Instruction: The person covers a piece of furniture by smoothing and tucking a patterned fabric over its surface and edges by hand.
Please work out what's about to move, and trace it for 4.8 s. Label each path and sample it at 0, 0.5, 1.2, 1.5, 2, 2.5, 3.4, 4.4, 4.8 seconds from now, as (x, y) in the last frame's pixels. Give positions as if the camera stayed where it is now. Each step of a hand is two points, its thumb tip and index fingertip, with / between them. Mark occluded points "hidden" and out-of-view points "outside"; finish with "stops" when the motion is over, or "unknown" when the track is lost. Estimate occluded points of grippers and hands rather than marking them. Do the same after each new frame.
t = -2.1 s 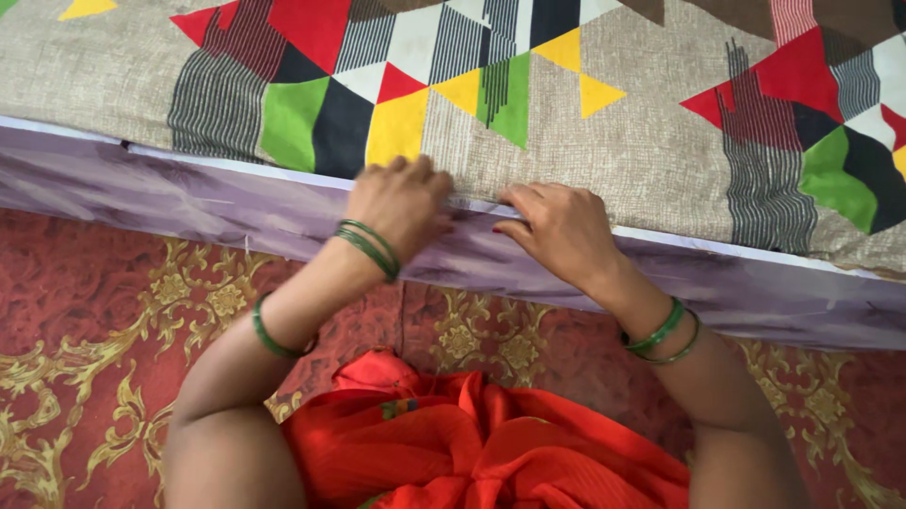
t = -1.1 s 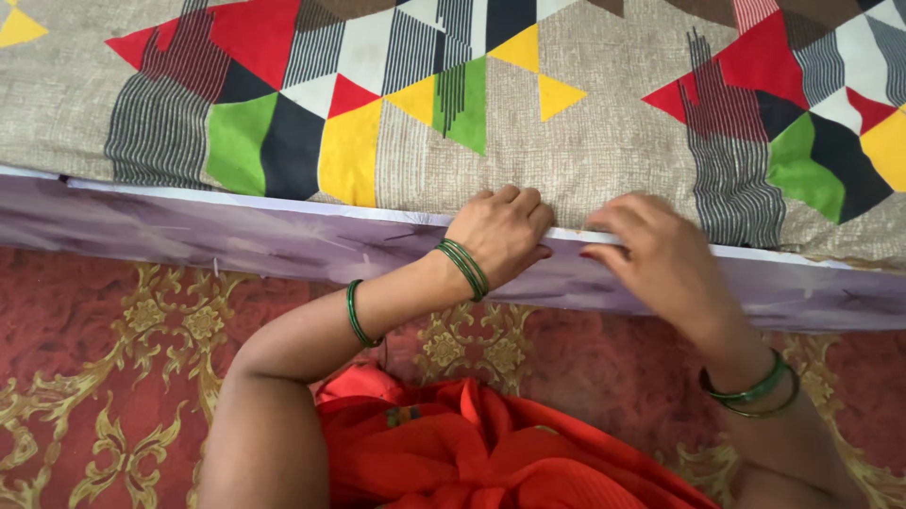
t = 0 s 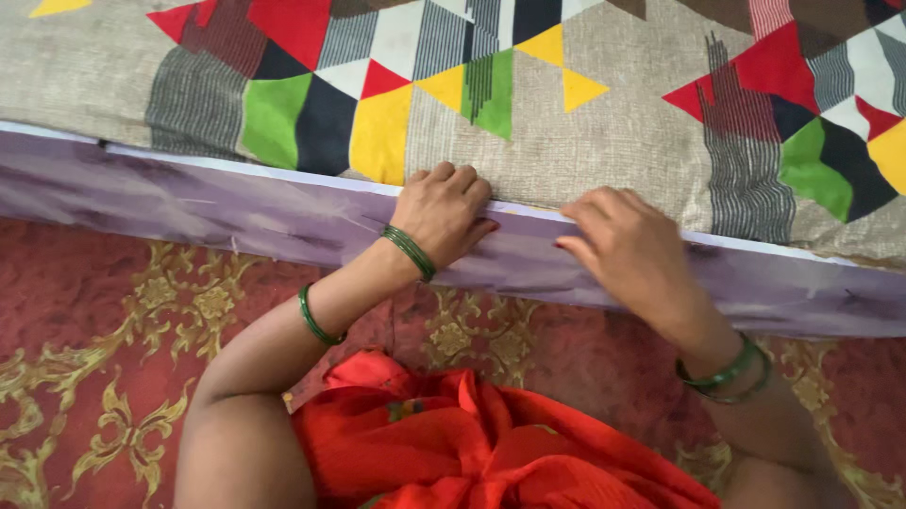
geometric patterned bedsheet: (488, 99) (469, 97) (426, 84) (422, 80) (413, 76) (389, 78) (409, 71) (447, 79) (464, 82)
left hand: (493, 228)/(480, 198) (400, 208)/(366, 179) (328, 190)/(296, 169) (269, 168)/(225, 158) (277, 173)/(241, 162) (321, 189)/(289, 168) (362, 206)/(318, 184) (460, 218)/(433, 192) (504, 236)/(492, 200)
right hand: (560, 244)/(571, 213) (506, 227)/(527, 206) (383, 212)/(408, 192) (380, 210)/(405, 190) (290, 198)/(310, 176) (299, 194)/(312, 173) (452, 217)/(455, 193) (521, 230)/(527, 204) (524, 225)/(537, 209)

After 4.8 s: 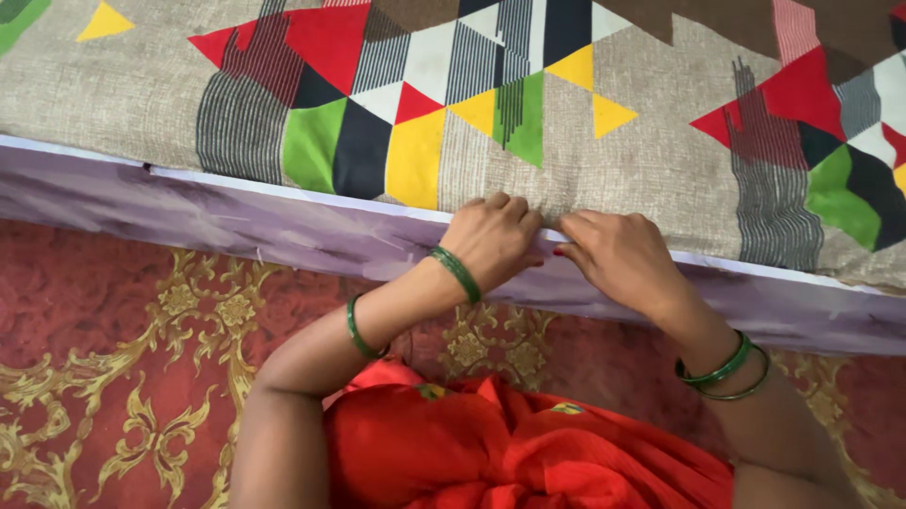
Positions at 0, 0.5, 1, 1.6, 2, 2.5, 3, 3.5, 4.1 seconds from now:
geometric patterned bedsheet: (503, 110) (519, 115) (528, 114) (548, 118) (559, 118) (567, 120) (570, 120) (541, 116) (461, 96)
left hand: (538, 260)/(528, 225) (538, 252)/(525, 230) (585, 270)/(577, 236) (602, 271)/(604, 238) (650, 271)/(647, 248) (670, 272)/(668, 250) (692, 276)/(695, 251) (706, 265)/(704, 261) (710, 269)/(709, 262)
right hand: (558, 249)/(571, 234) (624, 267)/(636, 237) (613, 265)/(635, 249) (695, 277)/(699, 250) (680, 279)/(701, 260) (713, 287)/(720, 259) (707, 282)/(724, 257) (746, 287)/(762, 267) (748, 299)/(762, 275)

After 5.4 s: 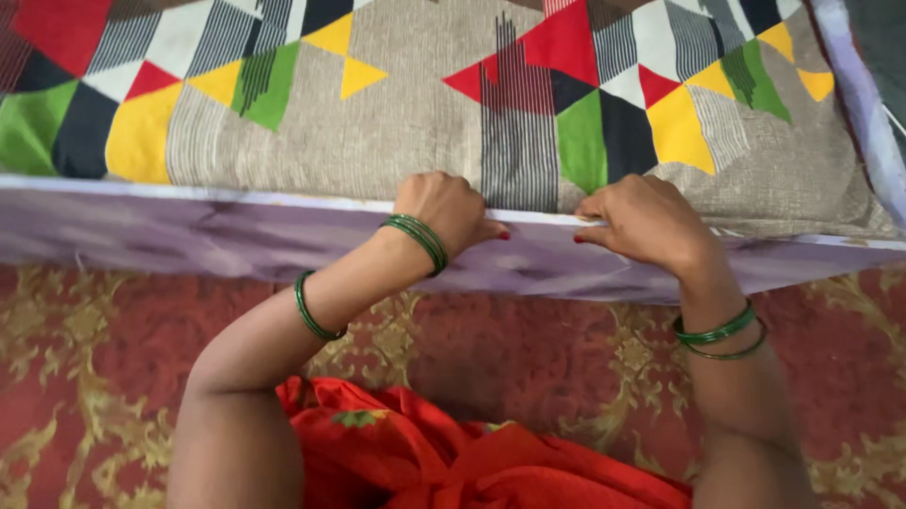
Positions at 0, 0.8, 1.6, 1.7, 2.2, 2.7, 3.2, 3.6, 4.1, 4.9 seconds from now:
geometric patterned bedsheet: (446, 102) (586, 147) (478, 109) (469, 104) (487, 107) (511, 116) (504, 109) (508, 113) (515, 112) (497, 104)
left hand: (505, 234)/(462, 221) (580, 248)/(562, 211) (621, 256)/(622, 220) (622, 255)/(620, 222) (622, 241)/(620, 217) (634, 239)/(629, 217) (674, 245)/(671, 220) (679, 254)/(680, 221) (683, 246)/(664, 203) (637, 132)/(670, 107)
right hand: (577, 241)/(582, 223) (581, 238)/(586, 211) (641, 242)/(644, 215) (645, 248)/(648, 219) (650, 245)/(650, 215) (715, 254)/(722, 224) (700, 246)/(705, 218) (741, 222)/(745, 194) (769, 160)/(812, 131) (760, 160)/(801, 147)

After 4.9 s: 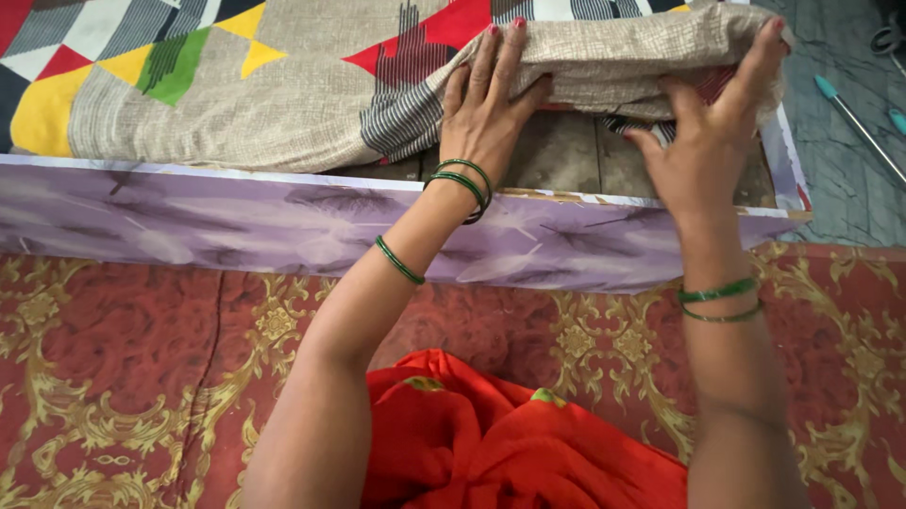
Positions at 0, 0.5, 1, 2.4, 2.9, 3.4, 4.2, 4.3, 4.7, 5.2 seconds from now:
geometric patterned bedsheet: (382, 78) (390, 86) (387, 87) (396, 101) (377, 92) (369, 87) (372, 86) (372, 87) (411, 87) (434, 89)
left hand: (518, 104)/(547, 79) (521, 110)/(522, 99) (560, 180)/(548, 145) (476, 142)/(452, 140) (475, 169)/(456, 157) (508, 174)/(498, 147) (511, 182)/(495, 159) (507, 181)/(492, 161) (559, 178)/(542, 145) (630, 192)/(631, 168)
right hand: (642, 132)/(673, 116) (623, 161)/(627, 153) (633, 119)/(654, 89) (622, 173)/(616, 169) (550, 167)/(557, 177) (553, 169)/(564, 180) (544, 168)/(558, 170) (544, 172)/(555, 172) (635, 177)/(647, 166) (753, 139)/(758, 129)

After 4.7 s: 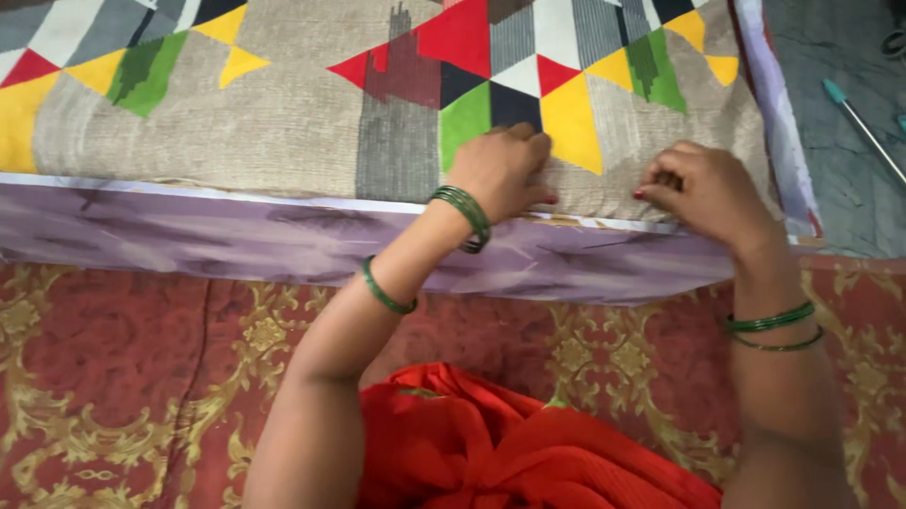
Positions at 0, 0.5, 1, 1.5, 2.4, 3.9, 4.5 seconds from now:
geometric patterned bedsheet: (396, 99) (422, 100) (447, 118) (450, 121) (432, 95) (413, 98) (422, 103)
left hand: (554, 197)/(536, 162) (628, 212)/(630, 186) (618, 205)/(661, 145) (623, 206)/(648, 172) (718, 209)/(707, 174) (666, 123)/(664, 73) (725, 187)/(737, 129)
right hand: (634, 195)/(646, 183) (759, 154)/(764, 144) (738, 158)/(736, 123) (762, 185)/(789, 142) (785, 204)/(801, 136) (710, 175)/(717, 144) (783, 188)/(786, 178)

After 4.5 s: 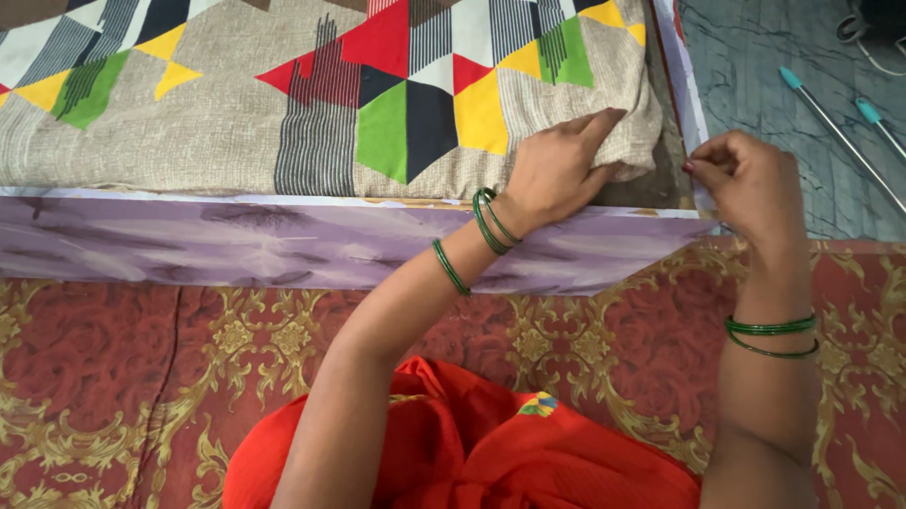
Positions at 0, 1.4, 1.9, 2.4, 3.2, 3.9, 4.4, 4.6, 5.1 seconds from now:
geometric patterned bedsheet: (326, 99) (341, 101) (344, 103) stops
left hand: (618, 164)/(621, 108) (637, 219)/(646, 175) (635, 225)/(647, 186) (605, 201)/(633, 177) (614, 191)/(623, 175) (615, 193)/(623, 185) (630, 224)/(628, 193) (629, 225)/(629, 189) (631, 233)/(647, 199)
right hand: (683, 164)/(689, 156) (650, 144)/(657, 115) (679, 148)/(693, 115) (684, 195)/(678, 185) (658, 187)/(679, 160) (694, 183)/(672, 164) (702, 153)/(709, 136) (656, 161)/(683, 143) (681, 172)/(687, 141)

